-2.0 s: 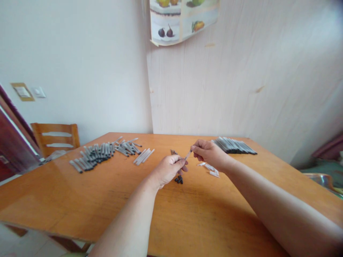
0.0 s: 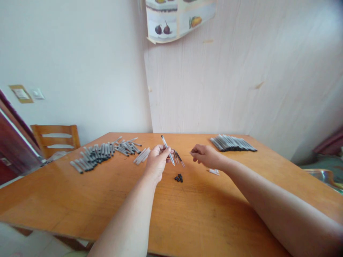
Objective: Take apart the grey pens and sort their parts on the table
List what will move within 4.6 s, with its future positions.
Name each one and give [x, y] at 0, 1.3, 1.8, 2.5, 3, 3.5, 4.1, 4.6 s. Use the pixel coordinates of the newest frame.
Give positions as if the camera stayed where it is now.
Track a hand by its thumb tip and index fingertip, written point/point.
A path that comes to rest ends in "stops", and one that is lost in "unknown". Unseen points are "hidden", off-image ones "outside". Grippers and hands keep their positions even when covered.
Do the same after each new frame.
grey pen with black end: [168, 150] [168, 149] [168, 149] [169, 149] [172, 145] [179, 155] [183, 151] [224, 136]
clear pen cap: [191, 153] [179, 158] [180, 157] [179, 158] hidden hidden hidden hidden
left hand: [172, 148]/[169, 149] [171, 147]/[168, 149] [172, 148]/[170, 150] [172, 148]/[171, 149] [176, 150]/[176, 147] [178, 158]/[180, 154] [176, 156]/[176, 149] [168, 150]/[165, 146]
right hand: [192, 155]/[193, 156] [181, 160]/[180, 162] [183, 158]/[181, 161] [181, 162]/[181, 165] [188, 150]/[187, 152] [190, 152]/[188, 154] [195, 154]/[195, 155] [228, 139]/[228, 143]

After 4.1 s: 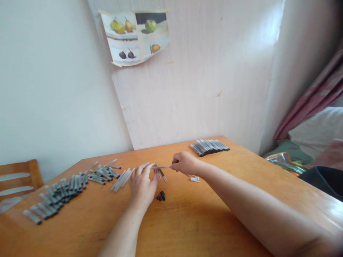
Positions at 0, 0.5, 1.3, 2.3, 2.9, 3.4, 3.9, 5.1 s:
grey pen with black end: [162, 167] [200, 143] hidden hidden hidden hidden hidden hidden
left hand: [156, 173]/[155, 166] [147, 170]/[145, 166] [147, 170]/[145, 167] [147, 170]/[146, 167] [142, 170]/[142, 167] [128, 181]/[127, 179] [127, 183]/[125, 182] [134, 167]/[134, 163]
right hand: [174, 167]/[175, 168] [204, 145]/[205, 148] [206, 151]/[207, 153] [207, 153]/[207, 154] [206, 149]/[206, 150] [199, 150]/[200, 151] [197, 151]/[198, 152] [169, 179]/[172, 179]

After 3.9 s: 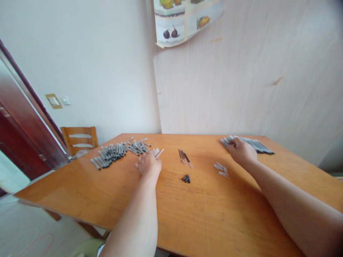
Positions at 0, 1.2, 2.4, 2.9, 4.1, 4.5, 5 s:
translucent grey pen barrel: hidden [162, 146] [162, 143] [165, 145] [180, 154] [182, 154] [183, 159]
thin black ink refill: [188, 159] [188, 159] hidden [188, 160] [200, 147] [201, 147] [197, 153]
left hand: [157, 158]/[155, 157] [164, 146]/[164, 143] [163, 142]/[164, 139] [167, 145]/[168, 142] [185, 155]/[187, 154] [186, 155]/[188, 157] [190, 160]/[193, 160]
right hand: [229, 145]/[230, 146] [194, 165]/[196, 166] unknown

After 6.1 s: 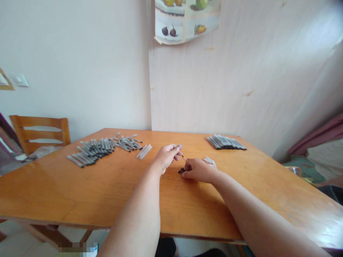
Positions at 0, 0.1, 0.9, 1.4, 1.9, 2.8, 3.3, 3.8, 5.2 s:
translucent grey pen barrel: [175, 149] [175, 149] [181, 154] [181, 154] [182, 156] [182, 157] [182, 157] [183, 157] [184, 159]
small black pen end plug: hidden [183, 171] [192, 152] [190, 152] [190, 154] stops
left hand: [181, 148]/[182, 151] [181, 148]/[182, 151] [188, 153]/[188, 157] [189, 154]/[189, 159] [189, 156]/[189, 159] [190, 158]/[191, 161] stops
right hand: [185, 175]/[188, 173] [186, 176]/[188, 173] [194, 152]/[194, 150] [193, 154]/[191, 151] [192, 155]/[191, 152] [191, 150]/[195, 161] [191, 150]/[195, 160] stops

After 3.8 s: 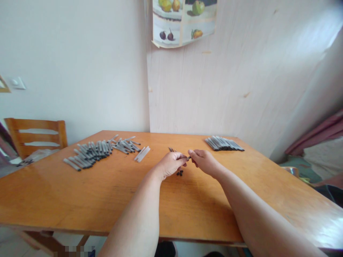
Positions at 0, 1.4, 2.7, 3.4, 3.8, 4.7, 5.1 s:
translucent grey pen barrel: [181, 158] [183, 161] [174, 159] [167, 155] [167, 152] [165, 148] [166, 148]
small black pen end plug: [190, 158] [191, 157] [179, 145] [167, 140] [160, 140] [153, 143] [154, 143]
clear pen cap: hidden hidden hidden hidden [193, 162] [184, 153] [182, 155]
left hand: [189, 159]/[189, 163] [188, 157]/[189, 164] [181, 150]/[179, 152] [171, 145]/[169, 146] [167, 143]/[163, 144] stops
right hand: [190, 152]/[194, 162] [192, 151]/[194, 160] [201, 147]/[201, 154] [211, 170]/[210, 168] [194, 160]/[193, 161] [188, 155]/[188, 156] [186, 156]/[185, 157]

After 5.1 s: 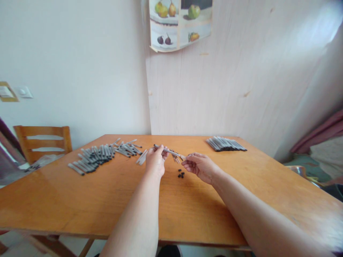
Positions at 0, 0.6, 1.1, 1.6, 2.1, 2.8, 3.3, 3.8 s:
translucent grey pen barrel: [167, 151] [171, 151] [172, 152] [172, 151] [177, 152] [183, 153] [204, 143] [222, 140]
clear pen cap: [183, 157] [183, 156] [185, 156] [183, 156] [180, 154] [175, 150] [197, 139] hidden
left hand: [165, 145]/[161, 147] [170, 146]/[167, 148] [171, 147]/[167, 150] [173, 147]/[169, 149] unknown
right hand: [187, 158]/[186, 159] [187, 157]/[187, 158] [187, 156]/[188, 158] [185, 156]/[186, 158] [191, 149]/[189, 152] [194, 156]/[194, 160] [213, 147]/[213, 151] [225, 143]/[225, 147]

